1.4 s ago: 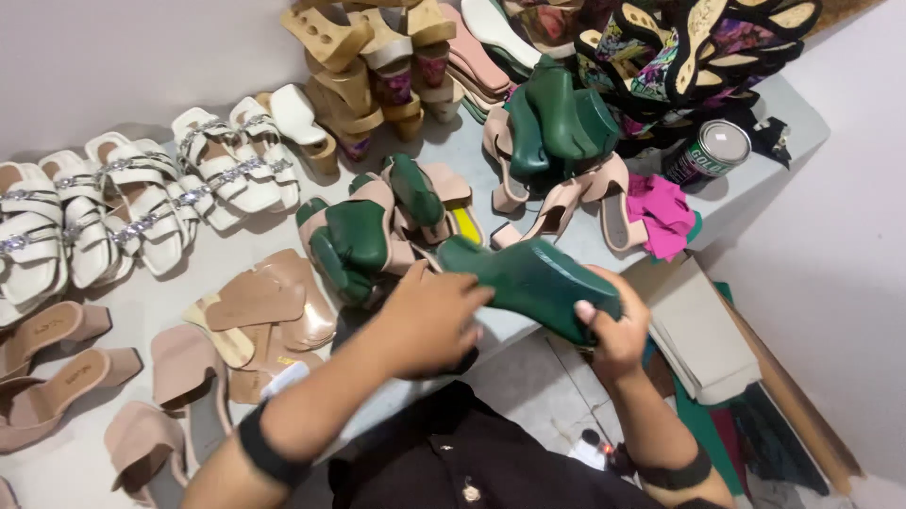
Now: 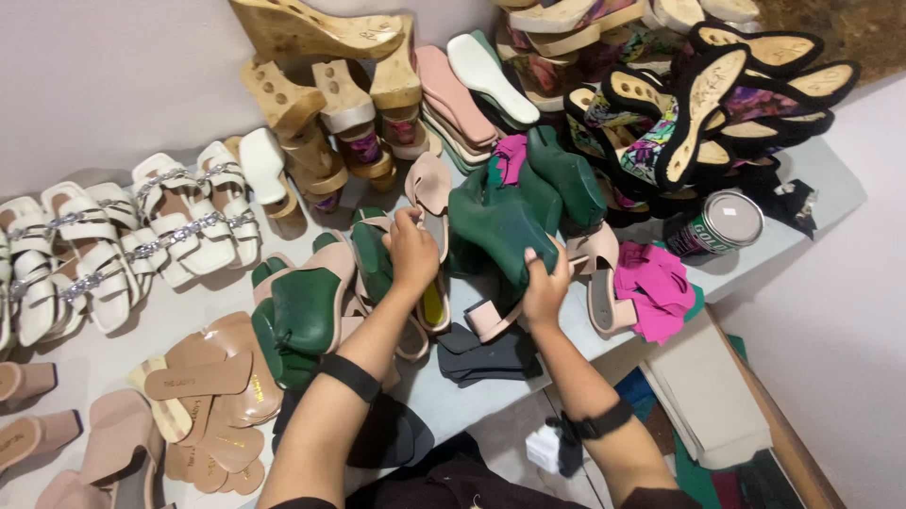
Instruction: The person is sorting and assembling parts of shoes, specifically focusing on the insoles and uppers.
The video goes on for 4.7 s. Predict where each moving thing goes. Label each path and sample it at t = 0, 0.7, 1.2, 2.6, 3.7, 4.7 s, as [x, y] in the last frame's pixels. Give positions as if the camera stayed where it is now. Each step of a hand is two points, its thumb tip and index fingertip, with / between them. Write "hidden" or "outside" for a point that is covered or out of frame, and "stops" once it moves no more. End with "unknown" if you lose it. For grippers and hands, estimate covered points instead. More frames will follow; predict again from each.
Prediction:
green plastic shoe last: [505, 233] [514, 190] [503, 183] stops
pink block-heel sandal with grey footbed: [430, 209] [436, 243] [418, 252] stops
pink mule sandal with grey footbed: [71, 498] [71, 498] [71, 498] outside [73, 504] outside
pink mule sandal with grey footbed: [125, 452] [125, 452] [125, 452] [125, 452] [85, 471] [40, 494]
left hand: [422, 232]/[415, 213] [452, 289]/[444, 268] [423, 322]/[413, 288] outside outside outside
right hand: [528, 252]/[539, 236] [506, 231]/[538, 185] [507, 285]/[534, 242] outside outside/[139, 459] [202, 422]/[216, 394]

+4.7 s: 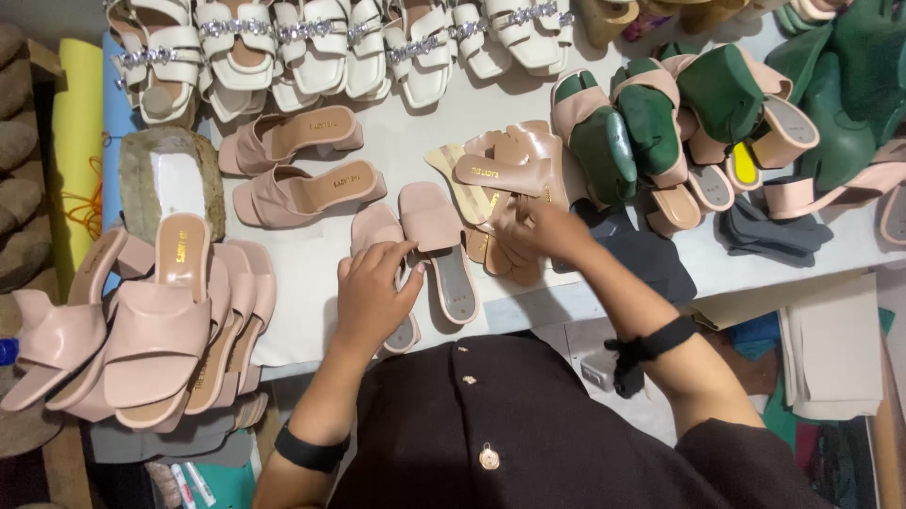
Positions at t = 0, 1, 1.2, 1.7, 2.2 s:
tan insole with gold logo: [503, 173] [505, 156] [474, 203] [447, 257] [453, 250]
left hand: [418, 270]/[411, 245] [412, 239]/[400, 208] [426, 257]/[406, 210] [437, 290]/[423, 259] [439, 284]/[426, 250]
right hand: [508, 227]/[512, 207] [548, 161]/[540, 150] [528, 191]/[507, 182] [456, 238]/[444, 216] [470, 231]/[469, 228]

